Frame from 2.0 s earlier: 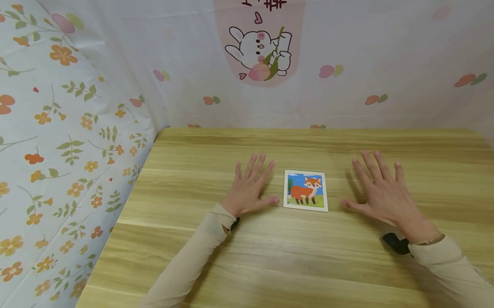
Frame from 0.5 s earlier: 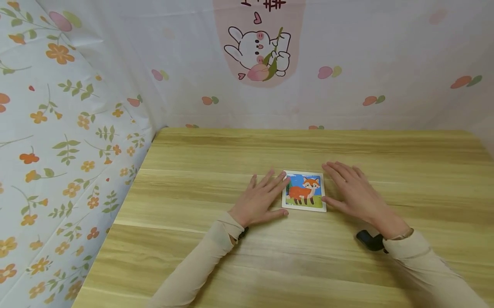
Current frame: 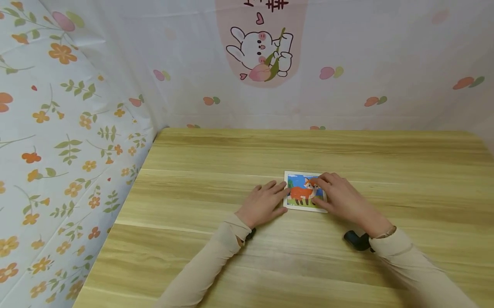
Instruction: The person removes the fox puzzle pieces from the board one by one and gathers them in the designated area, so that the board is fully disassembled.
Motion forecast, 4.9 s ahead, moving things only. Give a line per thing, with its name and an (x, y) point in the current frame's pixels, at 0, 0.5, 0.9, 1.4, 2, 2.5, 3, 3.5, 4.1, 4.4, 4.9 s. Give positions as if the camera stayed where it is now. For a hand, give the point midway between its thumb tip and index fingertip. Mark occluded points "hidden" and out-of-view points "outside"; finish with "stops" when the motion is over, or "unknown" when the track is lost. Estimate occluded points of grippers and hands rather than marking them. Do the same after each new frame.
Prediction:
puzzle piece with sky, cloud and treetop: (293, 180) (293, 180) (293, 180) (293, 180) (293, 180) (293, 180) (293, 179) (293, 179) (297, 176) (307, 175) (324, 177)
right hand: (314, 192) (305, 190) (299, 186) (299, 183) (299, 180) (299, 180) (299, 179) (298, 180) (303, 177) (313, 177) (331, 177)

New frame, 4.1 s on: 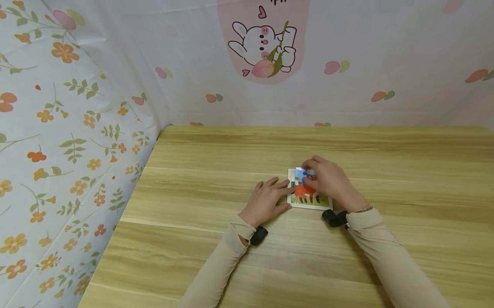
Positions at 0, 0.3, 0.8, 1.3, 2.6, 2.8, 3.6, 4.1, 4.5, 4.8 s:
puzzle piece with sky, cloud and treetop: (301, 174) (311, 173) (328, 174) (337, 176) stops
right hand: (307, 175) (318, 174) (336, 175) (344, 176) (341, 178) (341, 178) (326, 178) (318, 180) stops

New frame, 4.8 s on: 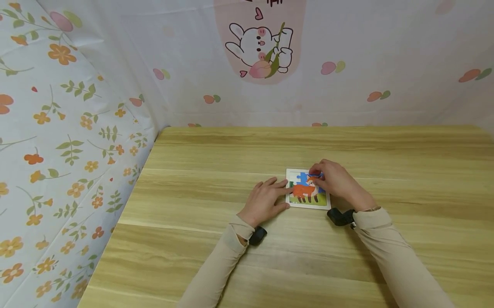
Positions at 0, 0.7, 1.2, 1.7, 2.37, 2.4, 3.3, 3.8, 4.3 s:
puzzle piece with sky and fox ear: (306, 177) (306, 177) (306, 177) (306, 177) (306, 177) (306, 177) (313, 173) (327, 171) (344, 171)
right hand: (315, 178) (316, 178) (316, 178) (316, 177) (314, 177) (314, 177) (324, 172) (339, 170) (355, 170)

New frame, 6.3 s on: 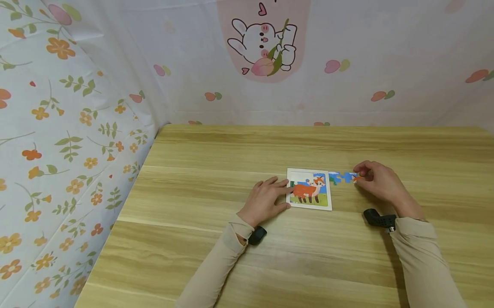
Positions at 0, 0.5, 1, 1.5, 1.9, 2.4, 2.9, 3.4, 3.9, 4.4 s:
right hand: (360, 176) (361, 174) (336, 182) (326, 186) (325, 184) (325, 184) (324, 183) (325, 182) stops

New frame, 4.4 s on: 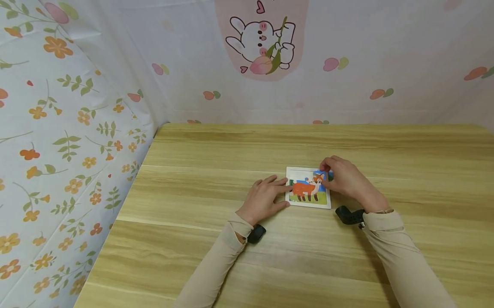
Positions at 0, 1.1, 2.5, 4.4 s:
puzzle piece with fox face: (320, 175) (336, 176) (358, 174) (368, 177)
right hand: (326, 178) (342, 177) (364, 176) (375, 178)

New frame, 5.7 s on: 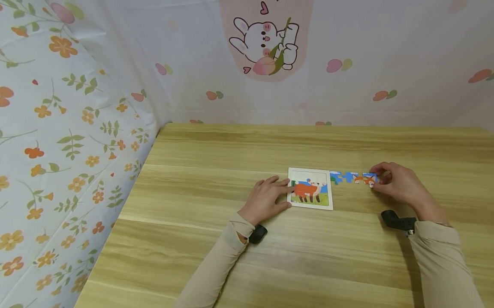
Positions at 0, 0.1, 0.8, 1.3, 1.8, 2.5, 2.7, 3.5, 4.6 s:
right hand: (376, 181) (376, 181) (376, 181) (376, 181) (376, 181) (376, 181) (376, 180) (379, 176) (351, 173)

